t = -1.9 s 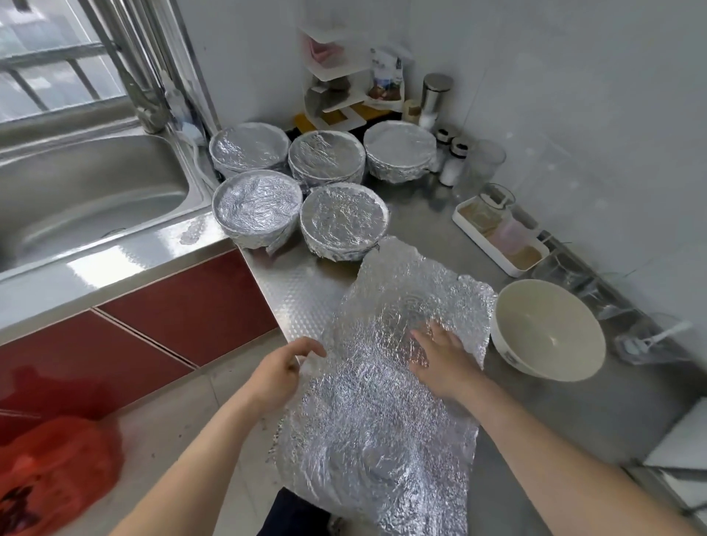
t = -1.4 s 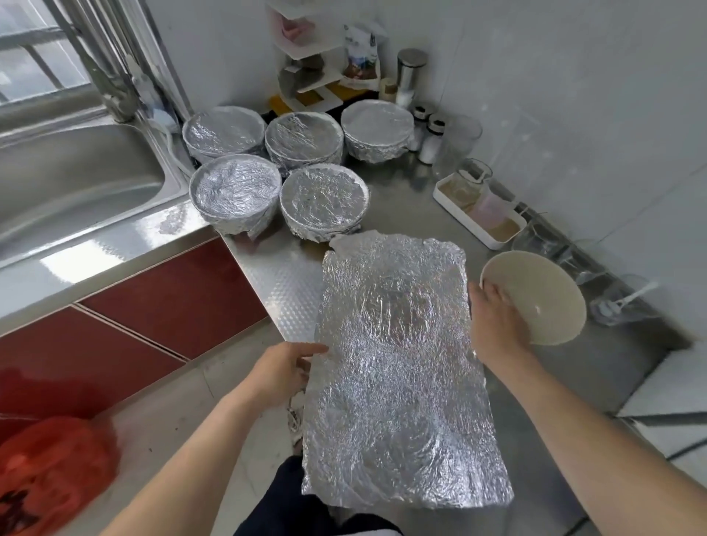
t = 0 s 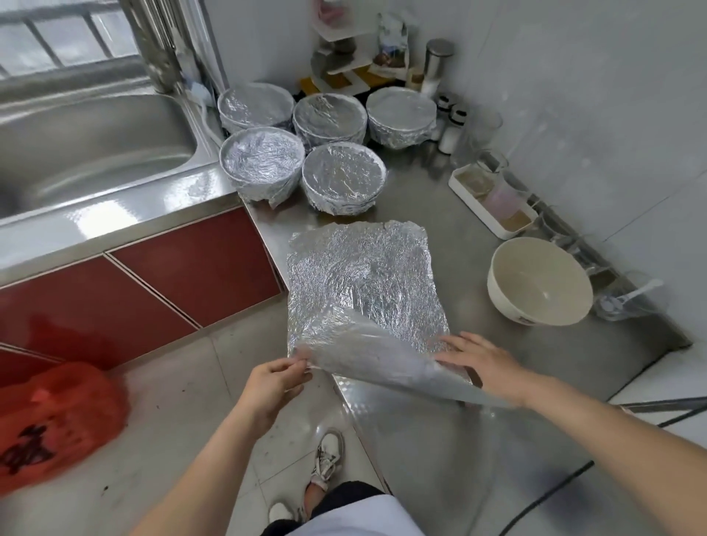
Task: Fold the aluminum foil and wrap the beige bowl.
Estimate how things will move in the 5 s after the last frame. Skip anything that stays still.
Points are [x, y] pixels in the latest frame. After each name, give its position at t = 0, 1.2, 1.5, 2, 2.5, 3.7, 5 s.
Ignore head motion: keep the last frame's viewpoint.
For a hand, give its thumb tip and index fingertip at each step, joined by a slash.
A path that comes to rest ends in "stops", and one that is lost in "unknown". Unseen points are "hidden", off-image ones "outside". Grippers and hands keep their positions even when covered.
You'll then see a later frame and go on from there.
aluminum foil sheet: [370, 309] [363, 288] [361, 293] [366, 282] [372, 270] [364, 277] [367, 278]
left hand: [305, 366]/[309, 366] [308, 328]/[304, 335] [300, 341]/[292, 333] [302, 319]/[278, 298] [351, 305]/[348, 282] [373, 329]/[344, 291] [381, 320]/[378, 288]
right hand: [471, 371]/[428, 353] [431, 317]/[442, 328] [423, 316]/[444, 328] [428, 315]/[439, 306] [416, 296]/[430, 279] [406, 348]/[414, 311] [436, 325]/[464, 315]

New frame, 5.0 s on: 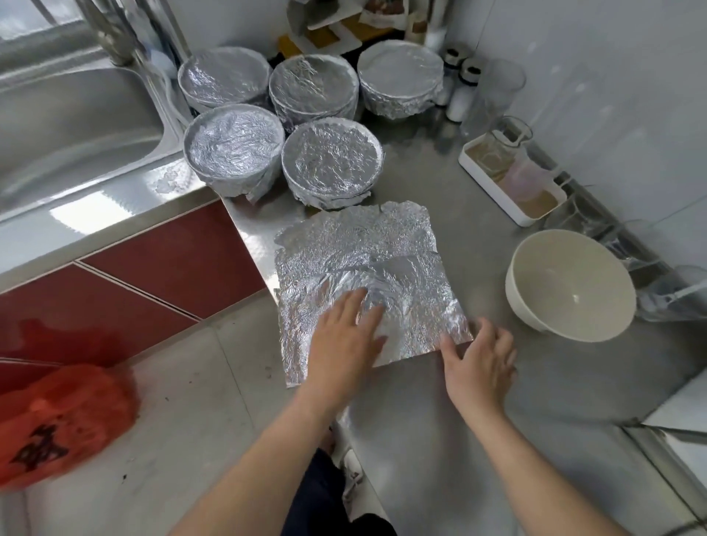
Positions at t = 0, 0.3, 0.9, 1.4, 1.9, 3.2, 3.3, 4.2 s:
aluminum foil sheet: [365, 285] [364, 289] [362, 294] [331, 278] [227, 64] [446, 318] [449, 322] [478, 281]
beige bowl: [570, 286] [570, 286] [574, 287] [527, 283] [402, 282] hidden hidden [405, 293]
left hand: [382, 337]/[377, 299] [413, 354]/[404, 311] [391, 365]/[394, 336] [319, 323]/[336, 299] [201, 216]/[192, 200] [397, 356]/[386, 379] [379, 344]/[366, 358] [386, 315]/[371, 302]
right hand: [445, 337]/[478, 323] [460, 335]/[482, 325] [507, 315]/[520, 286] [503, 338]/[492, 329] [411, 341]/[400, 317] [536, 359]/[564, 329] [535, 363]/[558, 334] [460, 327]/[448, 290]

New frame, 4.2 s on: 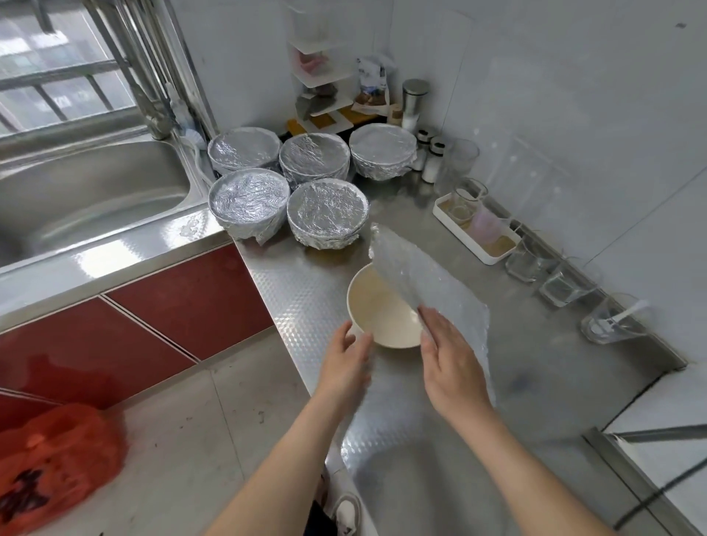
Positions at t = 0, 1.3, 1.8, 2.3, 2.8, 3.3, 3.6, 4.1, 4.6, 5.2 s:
aluminum foil sheet: [440, 296] [390, 334] [386, 329] [387, 331] [390, 337] [392, 339] [389, 331] [365, 324] [383, 333] [386, 326]
left hand: [369, 327]/[357, 319] [321, 370]/[295, 342] [290, 343]/[282, 334] [300, 370]/[299, 383] [302, 383]/[298, 390] [315, 361]/[301, 329] [380, 382]/[378, 372] [373, 372]/[372, 362] [387, 380]/[389, 366] [377, 376]/[374, 372]
right hand: [425, 331]/[419, 306] [418, 409]/[382, 353] [470, 342]/[486, 341] [465, 378]/[469, 391] [470, 392]/[474, 397] [488, 363]/[512, 342] [416, 351]/[433, 316] [426, 314]/[444, 299] [448, 342]/[475, 320] [392, 379]/[394, 379]

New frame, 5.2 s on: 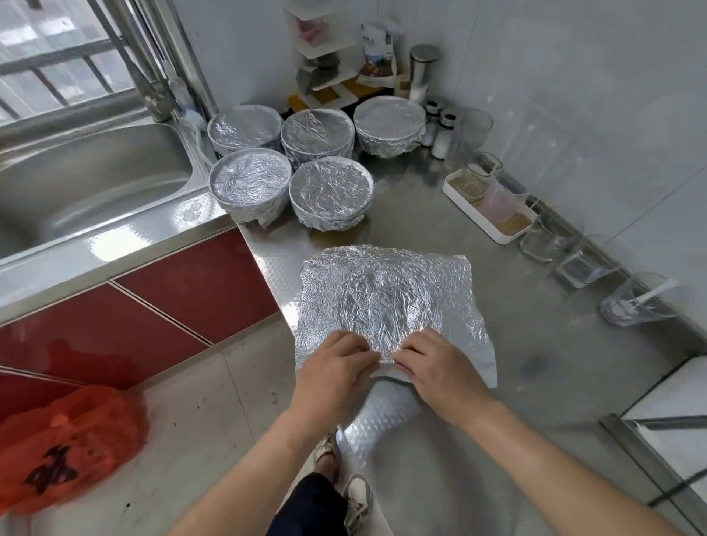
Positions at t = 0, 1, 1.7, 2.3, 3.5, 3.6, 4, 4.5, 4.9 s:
aluminum foil sheet: [391, 309] [391, 300] [396, 302] [383, 313] [372, 310] [372, 311] [368, 308] [369, 310] [357, 316]
left hand: [382, 361]/[379, 357] [415, 359]/[404, 358] [389, 358]/[384, 356] [395, 367]/[391, 366] [380, 376]/[380, 368] [381, 376]/[379, 372] [404, 376]/[396, 374] [377, 369]/[375, 369] [406, 382]/[403, 361]
right hand: [398, 364]/[399, 364] [432, 349]/[423, 342] [414, 356]/[405, 358] [418, 374]/[415, 364] [393, 374]/[397, 374] [397, 369]/[399, 375] [430, 362]/[415, 354] [409, 373]/[403, 372] [431, 369]/[414, 350]

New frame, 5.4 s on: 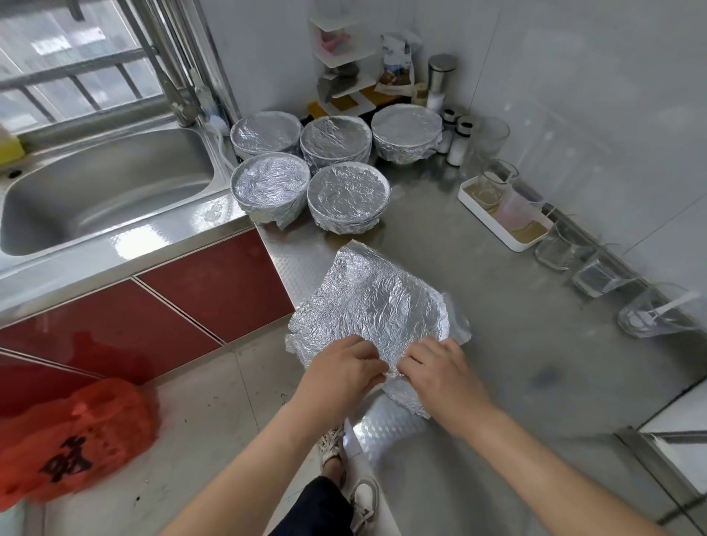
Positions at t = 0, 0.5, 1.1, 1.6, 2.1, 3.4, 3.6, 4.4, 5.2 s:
left hand: [387, 380]/[385, 376] [405, 367]/[405, 354] [395, 384]/[393, 382] [387, 370]/[386, 369] [412, 368]/[404, 359] [377, 359]/[376, 358] [383, 369]/[380, 371] [398, 353]/[396, 358] [396, 357]/[385, 368]
right hand: [410, 375]/[408, 378] [439, 368]/[419, 354] [436, 354]/[426, 361] [407, 377]/[402, 371] [435, 360]/[416, 341] [420, 362]/[409, 358] [431, 353]/[419, 348] [434, 351]/[425, 348] [409, 360]/[410, 364]

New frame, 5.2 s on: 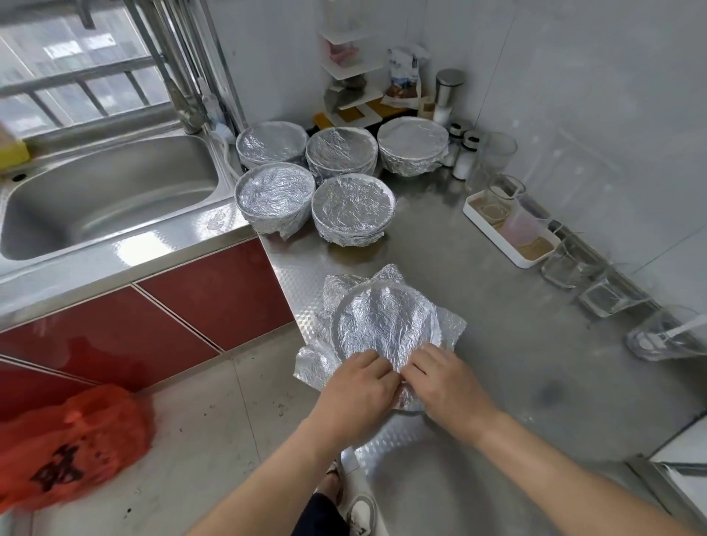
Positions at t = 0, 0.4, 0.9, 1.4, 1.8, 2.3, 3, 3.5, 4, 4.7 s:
aluminum foil sheet: [383, 328] [383, 327] [379, 329] [393, 336] [391, 337] [389, 337] [378, 335] [376, 337] [379, 342] [377, 347]
left hand: [399, 377]/[388, 387] [381, 380]/[383, 369] [410, 390]/[406, 397] [392, 384]/[391, 389] [374, 415]/[385, 403] [386, 388]/[388, 384] [414, 389]/[408, 387] [437, 364]/[431, 348] [391, 388]/[374, 349] [361, 366]/[355, 328]
right hand: [413, 379]/[414, 383] [419, 375]/[409, 362] [440, 373]/[429, 374] [427, 389]/[415, 378] [434, 391]/[428, 388] [423, 382]/[415, 364] [439, 357]/[439, 343] [438, 333]/[435, 327] [442, 332]/[439, 351] [436, 343]/[434, 352]

